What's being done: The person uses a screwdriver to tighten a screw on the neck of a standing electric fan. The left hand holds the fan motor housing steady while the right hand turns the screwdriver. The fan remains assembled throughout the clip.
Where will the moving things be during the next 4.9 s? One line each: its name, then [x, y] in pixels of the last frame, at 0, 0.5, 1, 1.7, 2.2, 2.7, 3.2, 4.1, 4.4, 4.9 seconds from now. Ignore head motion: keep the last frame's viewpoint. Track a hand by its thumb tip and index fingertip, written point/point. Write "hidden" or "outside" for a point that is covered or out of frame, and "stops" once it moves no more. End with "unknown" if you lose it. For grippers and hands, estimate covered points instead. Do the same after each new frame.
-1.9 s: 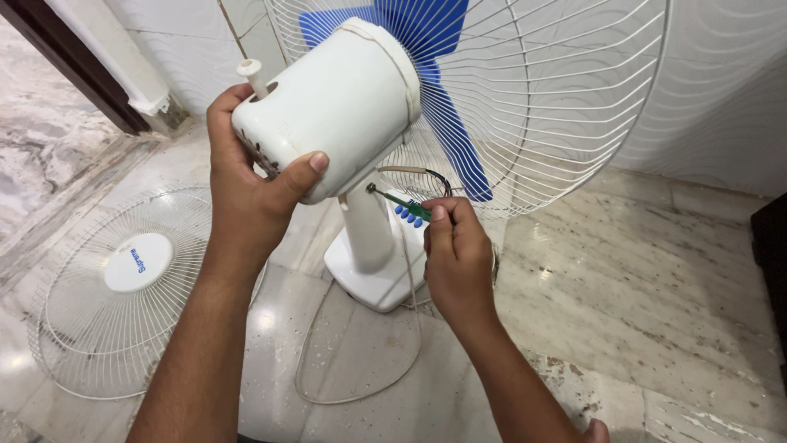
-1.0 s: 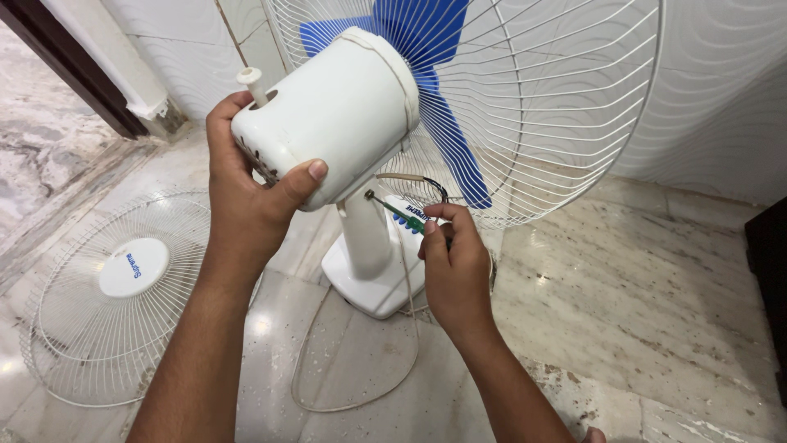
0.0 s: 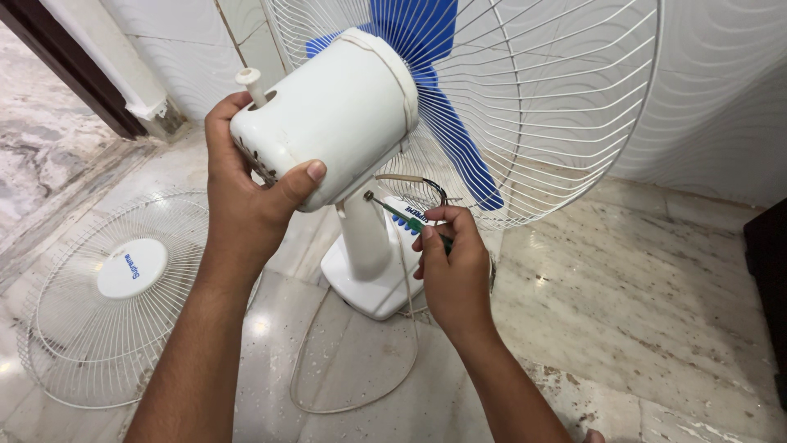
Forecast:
right hand: [426, 227]/[425, 217] [442, 216]/[420, 225] [427, 217]/[422, 242] [434, 216]/[418, 235] [422, 226]/[420, 222] [428, 215]/[418, 222] [426, 215]/[415, 240] [432, 220]/[415, 232] [427, 224]/[416, 219] [427, 219]/[419, 220]

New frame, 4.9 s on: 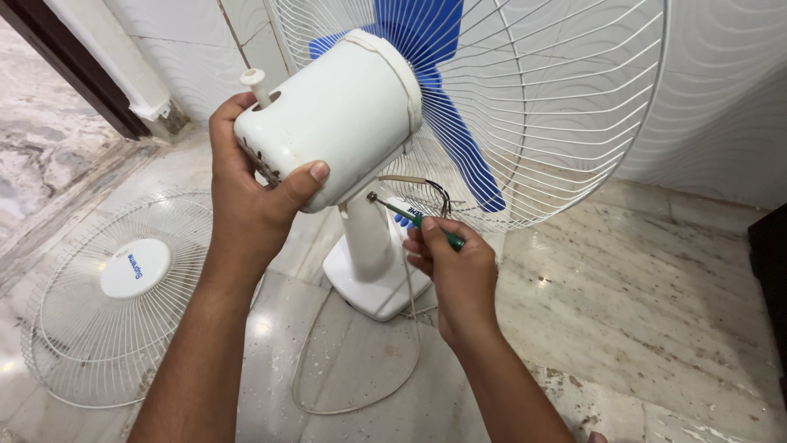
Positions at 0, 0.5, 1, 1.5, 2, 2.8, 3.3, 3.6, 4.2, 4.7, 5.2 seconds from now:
right hand: [430, 220]/[422, 222] [429, 222]/[419, 224] [434, 219]/[413, 226] [423, 228]/[412, 221] [429, 218]/[420, 222] [418, 231]/[415, 218] [435, 219]/[414, 226] [424, 228]/[415, 217] [422, 226]/[417, 223] [427, 219]/[412, 232] [414, 221]/[411, 220]

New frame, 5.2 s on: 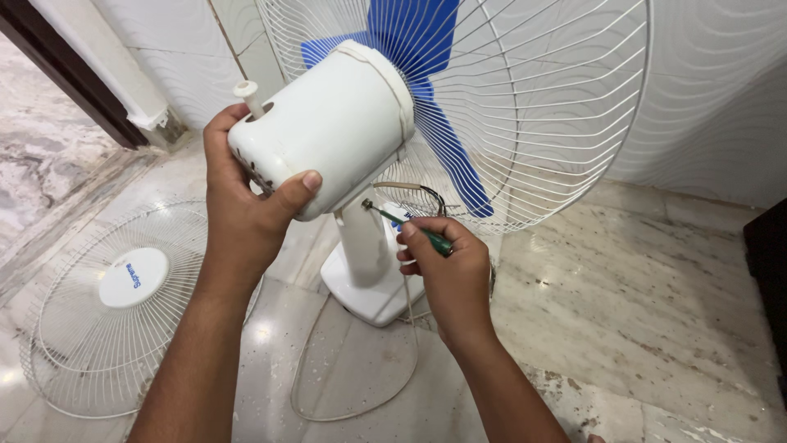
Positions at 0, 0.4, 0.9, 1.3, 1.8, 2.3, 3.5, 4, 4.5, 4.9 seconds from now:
right hand: [409, 227]/[406, 226] [421, 223]/[401, 252] [407, 239]/[410, 236] [427, 219]/[409, 254] [413, 235]/[414, 239] [419, 227]/[411, 241] [423, 227]/[406, 226] [412, 235]/[417, 221] [426, 219]/[405, 245] [410, 237]/[411, 233]

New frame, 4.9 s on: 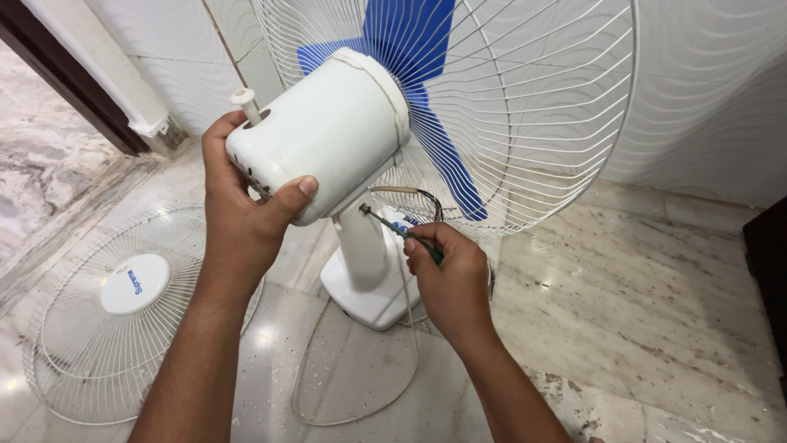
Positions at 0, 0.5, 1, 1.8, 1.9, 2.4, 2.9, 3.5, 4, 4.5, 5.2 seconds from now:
right hand: [408, 241]/[409, 237] [420, 223]/[405, 236] [407, 235]/[400, 258] [426, 224]/[404, 258] [419, 226]/[403, 256] [408, 240]/[417, 236] [429, 221]/[403, 256] [407, 243]/[408, 248] [414, 224]/[405, 236] [409, 235]/[396, 253] [422, 229]/[406, 236]

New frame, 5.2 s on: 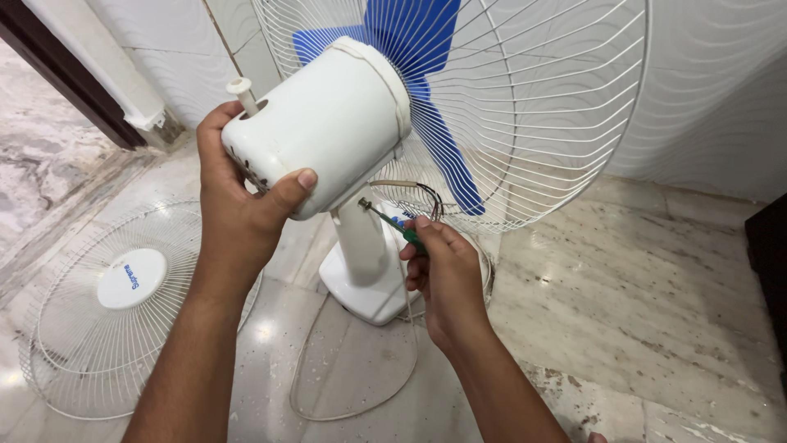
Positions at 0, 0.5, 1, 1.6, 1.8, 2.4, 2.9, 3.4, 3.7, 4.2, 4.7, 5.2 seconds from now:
right hand: [423, 224]/[407, 231] [422, 221]/[402, 238] [412, 230]/[401, 252] [429, 214]/[402, 260] [423, 221]/[401, 254] [410, 239]/[413, 238] [431, 222]/[403, 236] [414, 235]/[408, 229] [409, 233]/[415, 227] [421, 222]/[397, 245] [409, 237]/[412, 234] [437, 216]/[414, 221]

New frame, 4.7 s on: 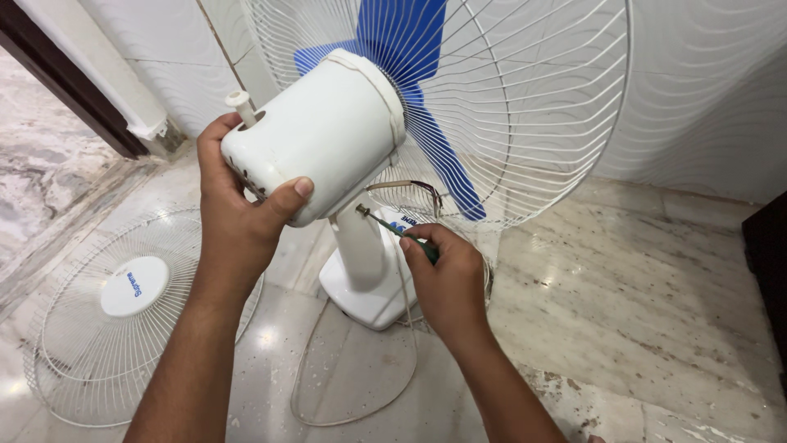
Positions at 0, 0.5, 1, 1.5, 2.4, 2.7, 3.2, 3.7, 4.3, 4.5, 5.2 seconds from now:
right hand: [406, 243]/[409, 240] [433, 221]/[411, 226] [416, 228]/[411, 234] [416, 231]/[400, 265] [433, 237]/[414, 227] [430, 230]/[421, 227] [426, 229]/[409, 232] [423, 232]/[422, 234] [430, 226]/[417, 239] [430, 222]/[414, 237] [426, 231]/[409, 241]

